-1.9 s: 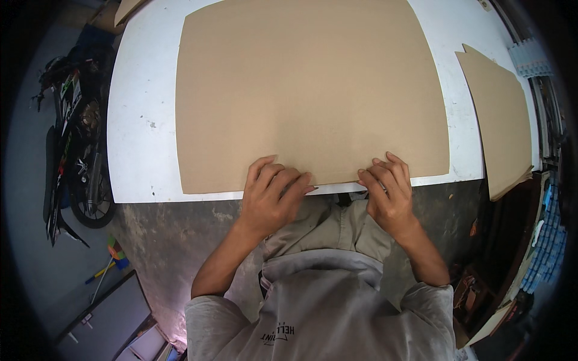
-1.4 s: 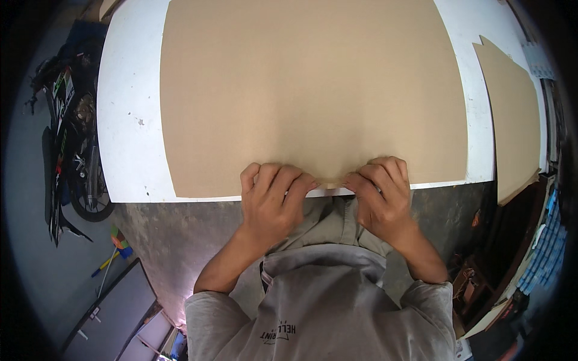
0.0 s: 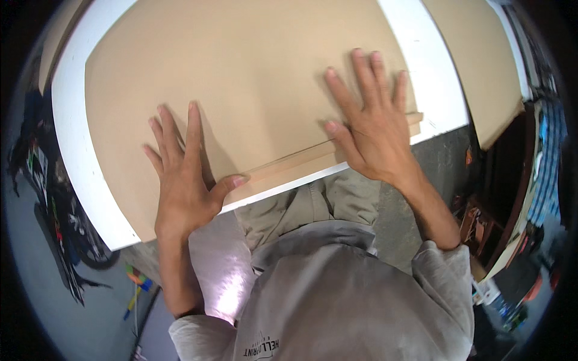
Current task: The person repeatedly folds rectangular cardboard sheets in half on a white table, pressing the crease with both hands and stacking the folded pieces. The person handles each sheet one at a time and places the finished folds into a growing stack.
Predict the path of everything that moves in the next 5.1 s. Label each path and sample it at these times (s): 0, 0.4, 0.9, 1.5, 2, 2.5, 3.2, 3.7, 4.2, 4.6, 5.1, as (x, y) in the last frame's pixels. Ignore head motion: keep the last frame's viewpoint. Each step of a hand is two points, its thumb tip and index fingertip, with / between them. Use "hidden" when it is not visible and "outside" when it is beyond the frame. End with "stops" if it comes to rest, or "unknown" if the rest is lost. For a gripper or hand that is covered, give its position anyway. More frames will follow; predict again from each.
brown cardboard sheet: (242, 72) (214, 66) (179, 90) (163, 106) (153, 131) (155, 138) (149, 146) (149, 144) (169, 113) (171, 95) (198, 79)
left hand: (239, 178)/(192, 106) (243, 171)/(194, 104) (252, 167)/(212, 127) (226, 175)/(209, 151) (191, 215)/(188, 208) (187, 199)/(169, 185) (194, 217)/(186, 206) (186, 199)/(177, 195) (174, 173)/(147, 149) (168, 142)/(136, 136) (146, 153)/(122, 143)
right hand: (328, 128)/(325, 76) (351, 77)/(359, 32) (242, 125)/(237, 80) (212, 146)/(201, 105) (217, 209)/(207, 202) (207, 185)/(205, 180) (219, 201)/(204, 202) (201, 192)/(198, 193) (170, 156)/(159, 132) (183, 138)/(176, 112) (167, 152)/(167, 116)

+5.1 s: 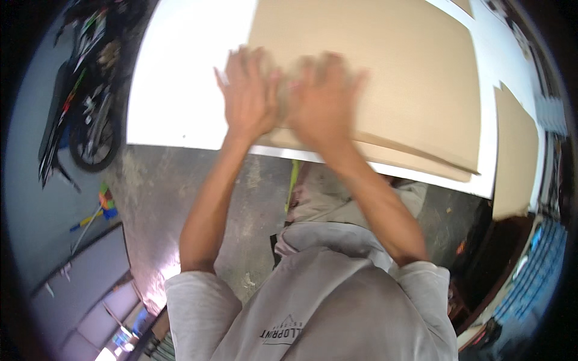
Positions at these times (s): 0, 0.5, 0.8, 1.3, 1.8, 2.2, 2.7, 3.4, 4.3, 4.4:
brown cardboard sheet: (370, 59) (383, 62) (397, 56) (400, 45) (398, 52) stops
brown cardboard sheet: hidden hidden hidden (374, 139) (374, 139) (375, 138) (376, 135) (380, 124) (378, 127) (377, 128)
left hand: (280, 71)/(256, 48) (268, 79)/(246, 47) (305, 117)/(296, 78) (343, 149)/(347, 126) (346, 157)/(355, 146) (349, 159)/(355, 149) (353, 150)/(357, 141) (358, 135)/(357, 76) (314, 106)/(299, 56) (316, 107)/(302, 57)
right hand: (301, 84)/(321, 61) (447, 121)/(464, 105) (444, 131)/(451, 115) (409, 136)/(407, 127) (395, 168)/(397, 156) (397, 168)/(398, 159) (399, 161)/(403, 153) (391, 120)/(416, 88) (441, 129)/(460, 101) (448, 129)/(469, 103)

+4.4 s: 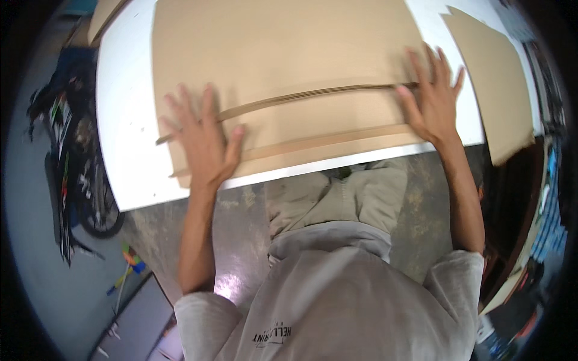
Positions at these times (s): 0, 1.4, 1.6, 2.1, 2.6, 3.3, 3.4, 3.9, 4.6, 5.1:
brown cardboard sheet: (284, 23) (282, 44) (281, 38) (280, 33) stops
brown cardboard sheet: (305, 119) (307, 137) hidden hidden hidden hidden hidden hidden hidden hidden
brown cardboard sheet: hidden hidden (305, 139) (305, 139) (304, 129) (298, 119) (304, 119) (317, 118) (295, 124) (300, 133)
left hand: (243, 124)/(208, 87) (283, 156)/(269, 129) (280, 144)/(260, 108) (292, 157)/(291, 142) (291, 155)/(291, 149) (290, 136)/(264, 81) (280, 122)/(245, 77) (268, 107)/(233, 76) (198, 122)/(164, 97) (241, 151)/(220, 136)
right hand: (394, 84)/(406, 43) (357, 134)/(364, 129) (347, 119)/(353, 116) (340, 151)/(336, 135) (343, 144)/(341, 141) (324, 100)/(327, 56) (327, 100)/(329, 57) (381, 85)/(389, 47) (411, 78)/(419, 46) (373, 123)/(381, 101)

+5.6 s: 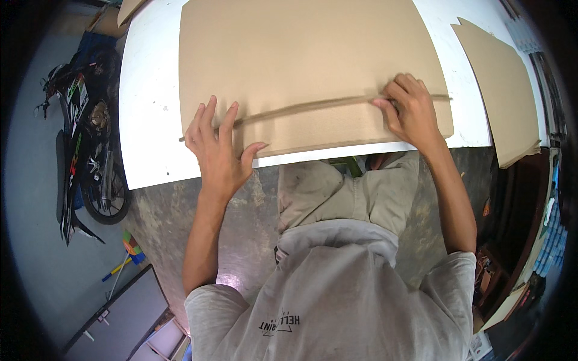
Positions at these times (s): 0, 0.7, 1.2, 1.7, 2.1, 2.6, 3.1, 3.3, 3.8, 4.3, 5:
brown cardboard sheet: (321, 128) (321, 128) (325, 123) (324, 121) (324, 117) (316, 126) (328, 122) (330, 123) (330, 123) (364, 110) (383, 109)
left hand: (259, 140)/(237, 107) (289, 152)/(284, 137) (293, 154)/(292, 140) (289, 146)/(291, 137) (296, 140)/(295, 134) (273, 162)/(270, 151) (275, 156)/(270, 147) (255, 162)/(249, 151) (241, 151)/(240, 146) (368, 122)/(359, 84) (360, 92)/(352, 55)
right hand: (376, 99)/(387, 94) (366, 143)/(362, 131) (369, 145)/(363, 133) (373, 139)/(364, 134) (371, 135)/(368, 133) (367, 145)/(370, 136) (390, 143)/(393, 132) (400, 146)/(403, 135) (400, 135)/(404, 128) (393, 129)/(399, 121) (416, 78)/(427, 47)

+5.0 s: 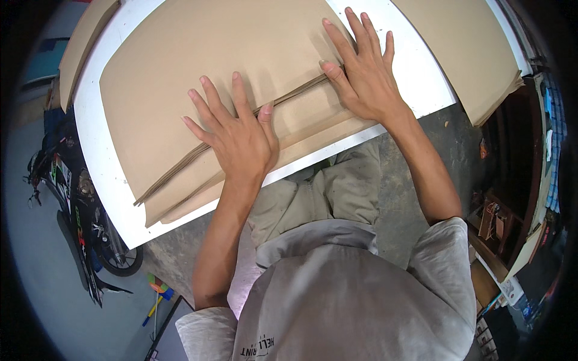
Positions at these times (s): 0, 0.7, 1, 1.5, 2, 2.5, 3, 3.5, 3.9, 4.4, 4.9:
brown cardboard sheet: (219, 50) (219, 50) (219, 50) (219, 50) (219, 50) (219, 50) (219, 50) (219, 50) (219, 50) (219, 50) (215, 67)
brown cardboard sheet: (291, 119) (254, 138) (250, 140) (220, 157) (235, 148) (207, 164) (221, 154) (213, 155) (206, 155) (216, 170) (208, 169)
left hand: (265, 107)/(237, 77) (325, 79)/(314, 43) (325, 89)/(311, 52) (278, 108)/(253, 77) (228, 141)/(188, 110) (182, 162)/(149, 148) (171, 162)/(143, 146) (153, 163)/(132, 157) (179, 206)/(170, 200) (186, 219)/(185, 214) (205, 190)/(168, 166)
right hand: (320, 64)/(321, 20) (421, 26)/(398, 4) (314, 55)/(321, 17) (264, 95)/(258, 54) (272, 84)/(265, 45) (200, 141)/(192, 108) (175, 160)/(158, 135) (157, 166)/(149, 139) (221, 183)/(203, 173) (242, 192)/(219, 186) (282, 122)/(280, 81)

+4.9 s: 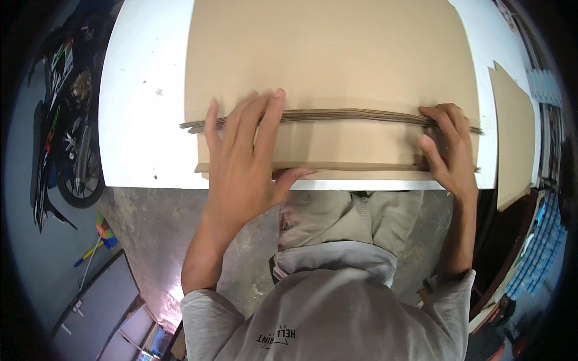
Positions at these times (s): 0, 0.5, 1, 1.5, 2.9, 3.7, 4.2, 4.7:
brown cardboard sheet: (330, 41) (350, 61) (351, 34) (365, 27) stops
brown cardboard sheet: (336, 143) (364, 166) hidden hidden hidden hidden hidden hidden
brown cardboard sheet: hidden hidden (398, 159) (398, 159) (380, 138) (413, 137) (398, 141) (386, 135)
left hand: (299, 162)/(281, 106) (294, 170)/(290, 143) (303, 165)/(280, 112) (322, 174)/(325, 157) (343, 156)/(343, 103) (244, 117)/(212, 69) (279, 101)/(244, 55) (241, 95)/(199, 62)
right hand: (414, 142)/(429, 110) (415, 172)/(422, 166) (394, 130)/(395, 125) (395, 178)/(400, 164) (356, 112)/(373, 70) (428, 123)/(447, 89) (430, 110)/(448, 79) (430, 107)/(449, 79)

